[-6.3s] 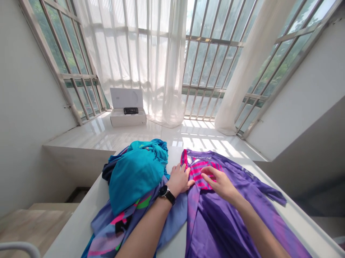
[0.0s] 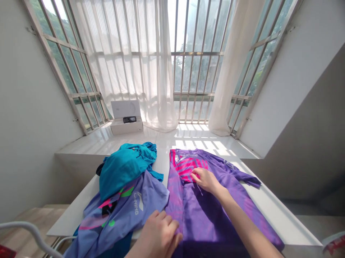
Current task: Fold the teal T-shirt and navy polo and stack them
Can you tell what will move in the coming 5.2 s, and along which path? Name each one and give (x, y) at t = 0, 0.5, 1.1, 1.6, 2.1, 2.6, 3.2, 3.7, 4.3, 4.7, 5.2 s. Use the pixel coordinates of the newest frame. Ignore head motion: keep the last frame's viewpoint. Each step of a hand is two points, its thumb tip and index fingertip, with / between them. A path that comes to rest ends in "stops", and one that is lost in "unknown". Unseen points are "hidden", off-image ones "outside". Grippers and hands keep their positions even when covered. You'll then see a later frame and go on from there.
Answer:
purple T-shirt with pink striped sleeve: (205, 196) (206, 196) (204, 194) (203, 194) (201, 194) (201, 193) (202, 192) (201, 197) (204, 203) (210, 202) (208, 203)
left hand: (181, 232)/(177, 231) (180, 156)/(179, 155) (173, 153)/(171, 154) (174, 150)/(173, 151) (169, 151)/(169, 152) (168, 151)/(168, 153) (198, 167)/(195, 162) (200, 172)/(199, 163) (199, 179)/(198, 169) stops
right hand: (193, 173)/(193, 176) (205, 161)/(201, 158) (202, 157)/(204, 159) (200, 159)/(202, 163) (198, 160)/(199, 162) (198, 160)/(198, 161) (206, 161)/(205, 159) (238, 223)/(238, 208) (250, 180)/(248, 180) (243, 172)/(244, 175) (248, 173)/(264, 178)

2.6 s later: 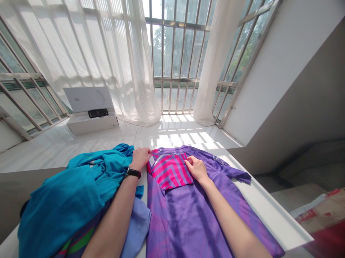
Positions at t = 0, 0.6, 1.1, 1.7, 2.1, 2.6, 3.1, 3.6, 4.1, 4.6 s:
purple T-shirt with pink striped sleeve: (191, 201) (192, 200) (191, 205) (194, 209) (200, 205) (199, 211) (199, 212) (194, 218) (192, 217) (192, 226)
left hand: (149, 154)/(150, 155) (186, 169)/(183, 163) (188, 176)/(186, 164) (188, 185)/(186, 171) (190, 186)/(186, 171) (189, 185)/(185, 172) (188, 185)/(185, 172) (183, 172)/(188, 168) (186, 180)/(189, 172) (186, 182)/(186, 178)
right hand: (186, 161)/(186, 161) (195, 161)/(193, 159) (233, 232)/(231, 211) (242, 179)/(239, 177) (234, 169)/(234, 172) (243, 174)/(259, 177) (234, 158)/(249, 166) (199, 161)/(201, 163) (247, 222)/(245, 215) (216, 217)/(212, 205)

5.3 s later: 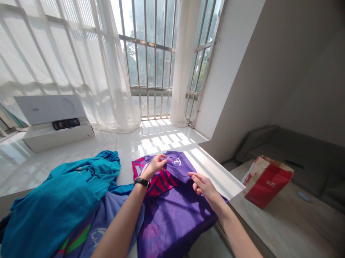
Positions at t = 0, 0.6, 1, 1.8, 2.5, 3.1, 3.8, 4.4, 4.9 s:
purple T-shirt with pink striped sleeve: (172, 201) (173, 202) (175, 204) (176, 203) (172, 206) (169, 203) (172, 193) (170, 188) (172, 187)
left hand: (167, 161)/(167, 159) (161, 162)/(163, 160) (181, 175)/(179, 165) (179, 174)/(175, 163) (172, 170)/(170, 159) (166, 168)/(164, 158) (159, 168)/(157, 160) (159, 162)/(160, 158) (163, 160)/(164, 155)
right hand: (190, 176)/(187, 176) (216, 201)/(214, 198) (224, 214)/(222, 207) (230, 223)/(228, 221) unknown

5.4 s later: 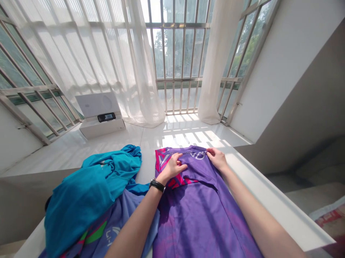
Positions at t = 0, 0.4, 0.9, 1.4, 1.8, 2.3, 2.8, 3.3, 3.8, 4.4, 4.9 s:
left hand: (186, 165)/(184, 154) (187, 164)/(188, 162) (187, 168)/(188, 163) (183, 167)/(182, 163) (179, 163)/(180, 163) (180, 161)/(180, 160) (182, 163)/(181, 157) (189, 170)/(185, 159) (177, 165)/(174, 154) (184, 162)/(181, 152) (192, 172)/(191, 169)
right hand: (207, 152)/(206, 151) (208, 153)/(206, 150) (206, 153)/(205, 149) (205, 155)/(202, 151) (205, 154)/(203, 153) (206, 154)/(203, 153) (205, 155)/(202, 153) (199, 156)/(196, 152) (192, 165)/(191, 155) (214, 173)/(211, 160) (250, 237)/(244, 214)

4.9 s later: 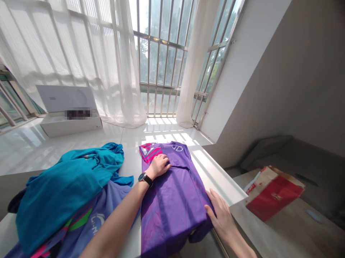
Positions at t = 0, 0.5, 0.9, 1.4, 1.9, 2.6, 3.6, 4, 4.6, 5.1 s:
left hand: (170, 164)/(169, 162) (165, 164)/(162, 165) (163, 159)/(162, 159) (163, 159)/(163, 158) (163, 156)/(164, 156) (167, 161)/(166, 160) (164, 179)/(166, 177) (166, 179)/(165, 177) (147, 158)/(149, 158) (137, 155)/(139, 156)
right hand: (207, 203)/(204, 190) (201, 201)/(198, 186) (198, 189)/(197, 177) (188, 182)/(187, 173) (187, 182)/(187, 172) (187, 169)/(186, 164) (180, 151)/(179, 150) (170, 162)/(173, 154) (174, 152)/(173, 151) (172, 151)/(170, 153)

